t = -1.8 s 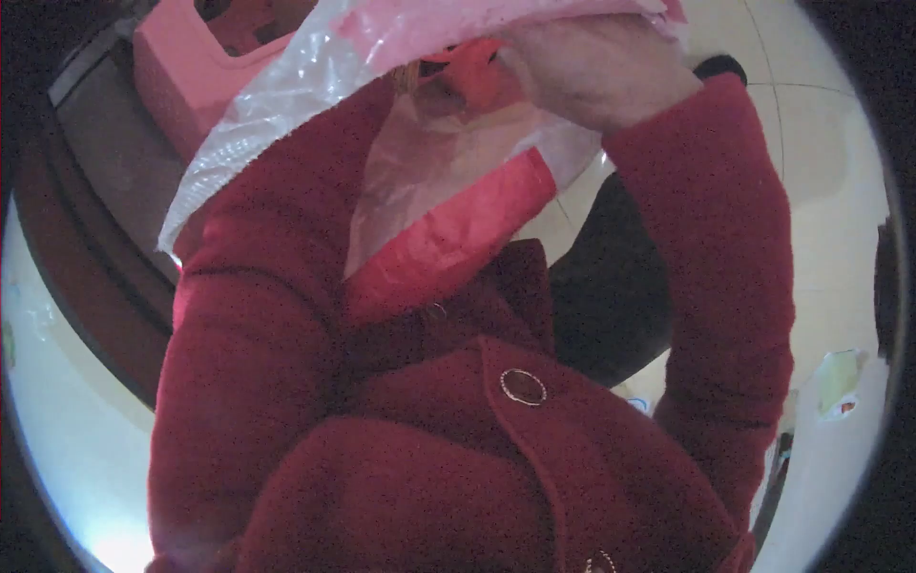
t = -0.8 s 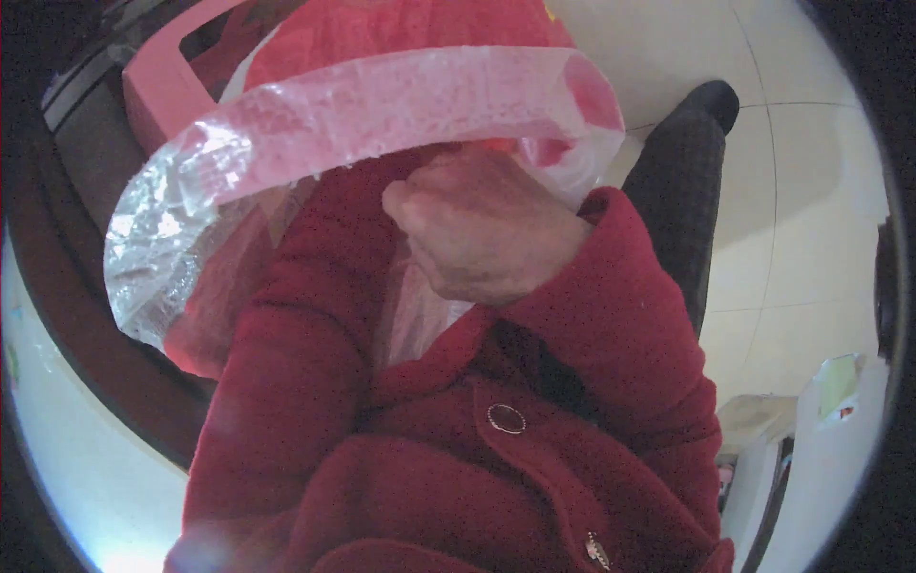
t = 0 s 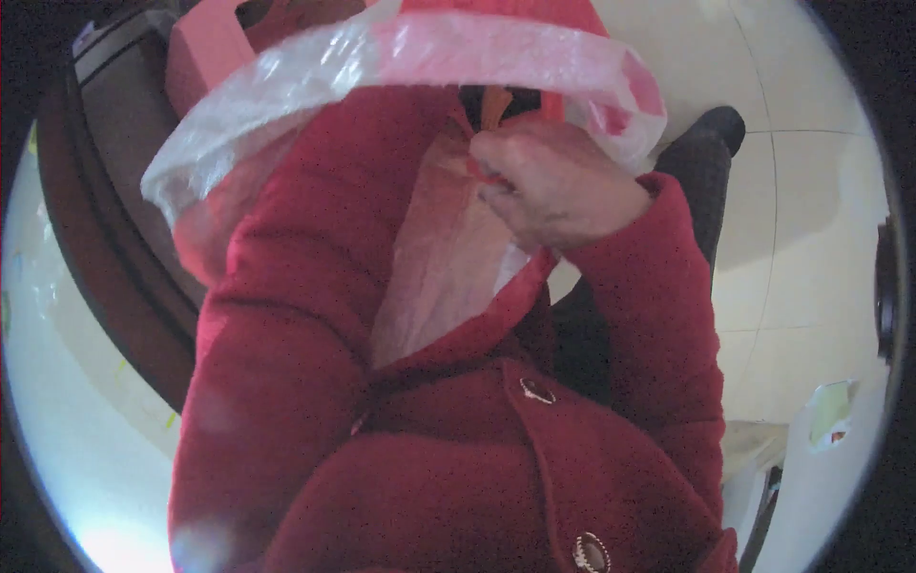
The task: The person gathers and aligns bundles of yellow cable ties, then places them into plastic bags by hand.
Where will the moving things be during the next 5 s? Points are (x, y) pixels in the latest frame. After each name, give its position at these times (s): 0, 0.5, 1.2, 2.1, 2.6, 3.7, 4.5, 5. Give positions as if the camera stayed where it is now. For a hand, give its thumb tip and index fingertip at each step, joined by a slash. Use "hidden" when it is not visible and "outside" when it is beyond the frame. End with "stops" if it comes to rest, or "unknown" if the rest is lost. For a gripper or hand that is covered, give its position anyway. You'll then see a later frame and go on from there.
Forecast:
pink and white plastic bag: (422, 150) (467, 129) (177, 434) stops
large bundle of yellow metal-tipped wires: hidden hidden hidden (152, 198) (149, 196) (147, 159) (241, 236) (177, 188)
left hand: (430, 7)/(397, 1) (459, 34)/(480, 30) unknown
right hand: (497, 191)/(505, 183) (529, 153)/(516, 142) unknown

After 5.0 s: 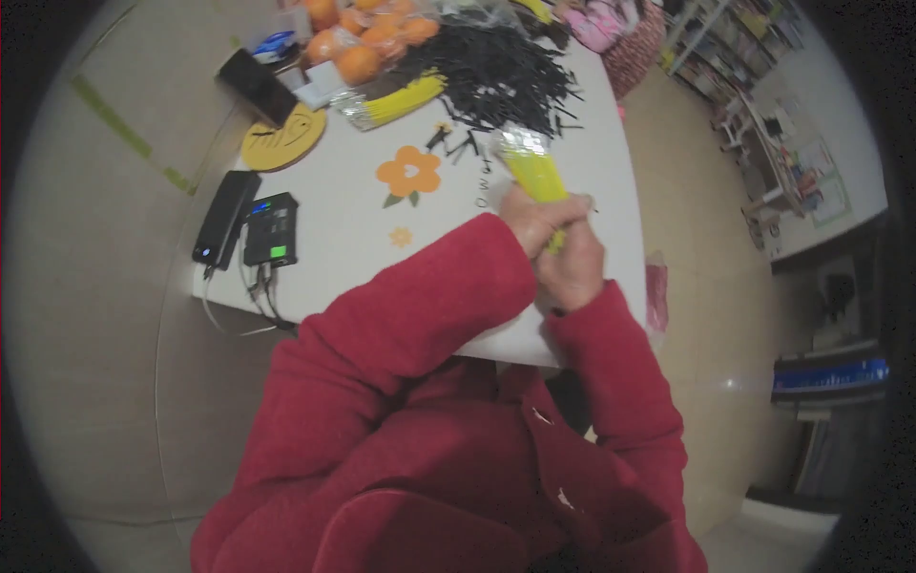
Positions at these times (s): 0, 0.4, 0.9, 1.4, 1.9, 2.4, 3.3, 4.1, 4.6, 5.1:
large bundle of yellow metal-tipped wires: (541, 191) (522, 194) (520, 187) (543, 206) (556, 223) (548, 228) (559, 265) (555, 268) (526, 260) (525, 273)
left hand: (585, 208)/(573, 199) (560, 189)/(551, 192) (562, 214)/(562, 201) (578, 251)/(574, 248) (585, 278)/(580, 268) (581, 284)/(584, 283) (600, 328)/(598, 307) (581, 315)/(585, 288) (557, 303)/(565, 275) (537, 307)/(537, 283)
right hand: (541, 235)/(567, 210) (516, 243)/(567, 201) (514, 245)/(534, 209) (586, 182)/(587, 164) (606, 206)/(606, 209) (602, 220)/(604, 205) (637, 270)/(637, 277) (627, 248)/(641, 256) (612, 231)/(627, 235) (596, 227)/(612, 225)

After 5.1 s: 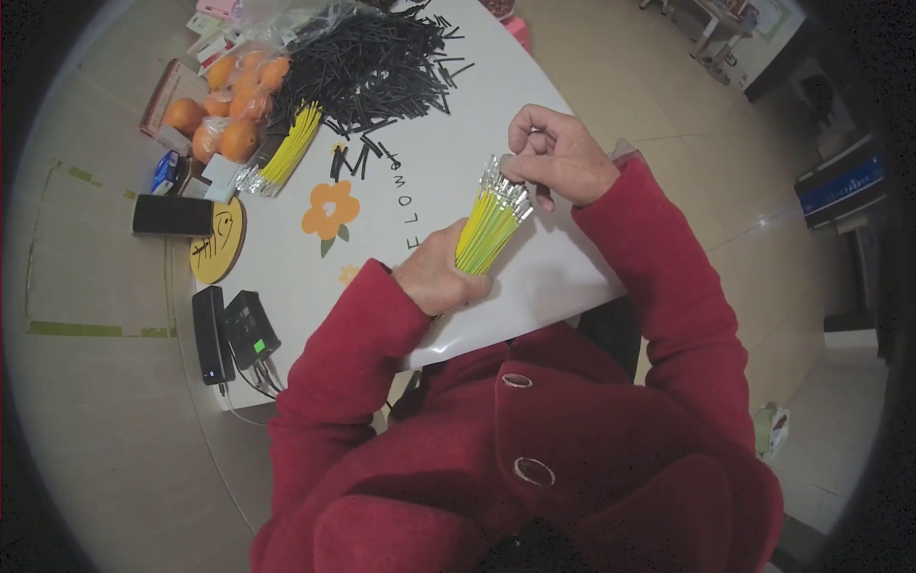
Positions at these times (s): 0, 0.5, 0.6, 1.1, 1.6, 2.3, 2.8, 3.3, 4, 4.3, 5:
large bundle of yellow metal-tipped wires: (487, 236) (480, 228) (483, 228) (483, 227) (501, 248) (462, 228) (419, 214) (426, 219) (430, 243) (410, 265) (194, 238)
left hand: (489, 282)/(482, 254) (488, 278)/(487, 241) (488, 280)/(486, 247) (489, 282)/(486, 254) (497, 310)/(498, 287) (476, 288)/(479, 258) (447, 240)/(453, 216) (454, 240)/(459, 218) (474, 282)/(485, 242) (447, 306)/(476, 264) (281, 258)/(287, 240)
right hand: (503, 169)/(518, 157) (521, 168)/(530, 156) (527, 171)/(532, 159) (527, 192)/(536, 173) (533, 163)/(542, 152) (486, 180)/(469, 173) (473, 165)/(463, 157) (475, 147)/(468, 150) (472, 125)/(485, 127) (433, 108)/(428, 109) (218, 228)/(199, 220)

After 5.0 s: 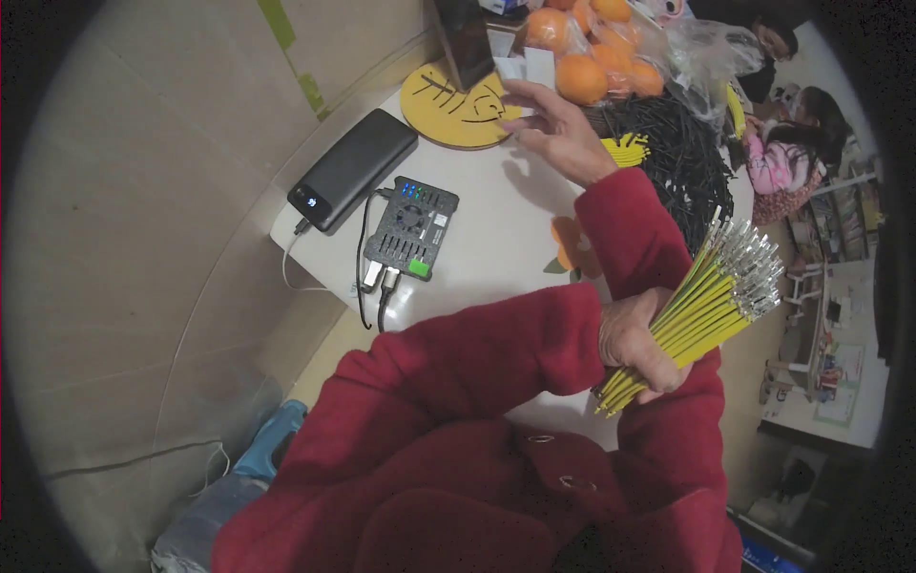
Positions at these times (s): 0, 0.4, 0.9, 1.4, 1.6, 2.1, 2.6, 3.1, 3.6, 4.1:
large bundle of yellow metal-tipped wires: (694, 315) (681, 295) (645, 272) (645, 289) (672, 315) (679, 297) (579, 195) (547, 208) (566, 209) (566, 209)
left hand: (670, 395)/(672, 376) (678, 360)/(670, 350) (659, 313)/(656, 289) (665, 315)/(648, 284) (677, 364)/(662, 363) (689, 357)/(689, 341) (648, 277)/(638, 290) (642, 268)/(640, 286) (652, 311)/(643, 312) (596, 271)/(602, 240)
right hand: (522, 134)/(508, 93) (543, 122)/(514, 85) (703, 291)/(699, 281) (657, 385)/(683, 336) (630, 395)/(677, 312) (640, 350)/(665, 302) (611, 233)/(621, 221) (608, 238)/(579, 187) (667, 279)/(670, 242) (650, 389)/(654, 375)

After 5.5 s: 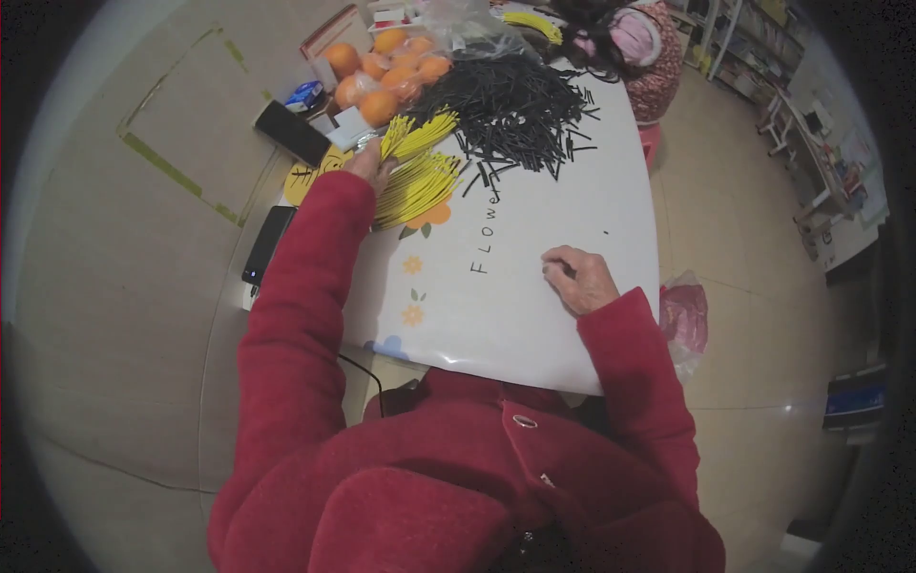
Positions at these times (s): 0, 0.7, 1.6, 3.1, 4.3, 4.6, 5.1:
small bundle of yellow metal-tipped wires: (405, 138) (389, 126) (454, 170) (526, 197) (520, 209) (529, 212) (511, 204)
left hand: (392, 162)/(383, 161) (398, 149)/(385, 136) (478, 179)/(466, 179) (517, 236)/(520, 215) (531, 242)/(513, 180) (539, 262)/(532, 249) (534, 243)/(521, 247)
right hand: (549, 268)/(544, 266) (551, 268)/(544, 265) (510, 266)/(511, 256) (486, 187)/(486, 189) (489, 197)/(495, 202) (496, 202)/(516, 218) (512, 214)/(504, 197)

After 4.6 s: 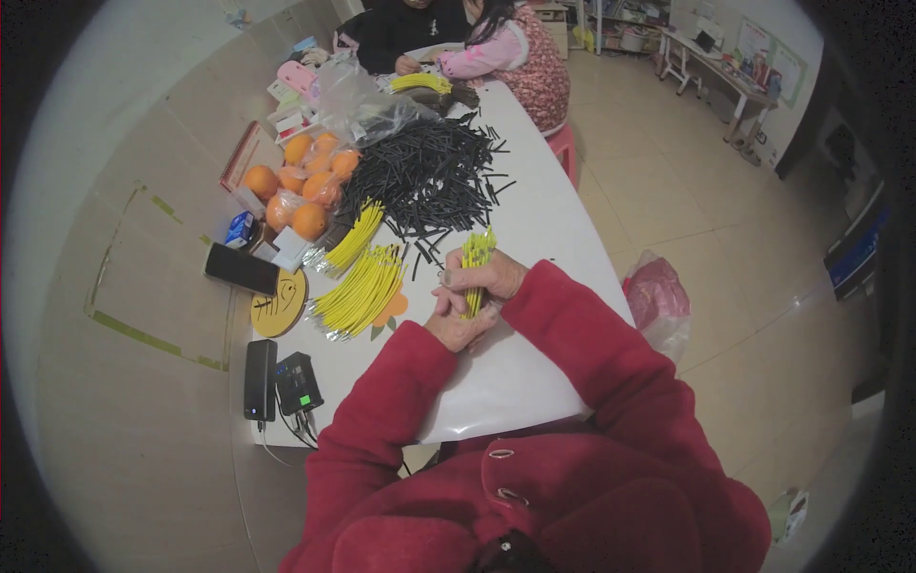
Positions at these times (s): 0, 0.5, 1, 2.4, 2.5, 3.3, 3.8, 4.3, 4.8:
small bundle of yellow metal-tipped wires: (475, 274) (460, 273) (465, 274) (443, 267) (440, 265) (370, 258) (370, 256) (377, 255) (401, 254)
short black tube sleeves: hidden hidden hidden hidden hidden hidden (432, 251) (471, 240) (469, 212)
left hand: (500, 317)/(490, 306) (489, 303)/(479, 311) (477, 284)/(479, 310) (453, 284)/(456, 294) (451, 283)/(454, 293) (391, 271)/(395, 285) (387, 269)/(394, 272) (395, 273)/(401, 277) (419, 280)/(419, 292)
right hand: (440, 286)/(463, 291) (458, 291)/(446, 274) (477, 279)/(472, 280) (465, 265)/(469, 273) (464, 263)/(465, 272) (457, 252)/(458, 256) (443, 258)/(445, 261) (472, 255)/(471, 251) (459, 215)/(462, 219)

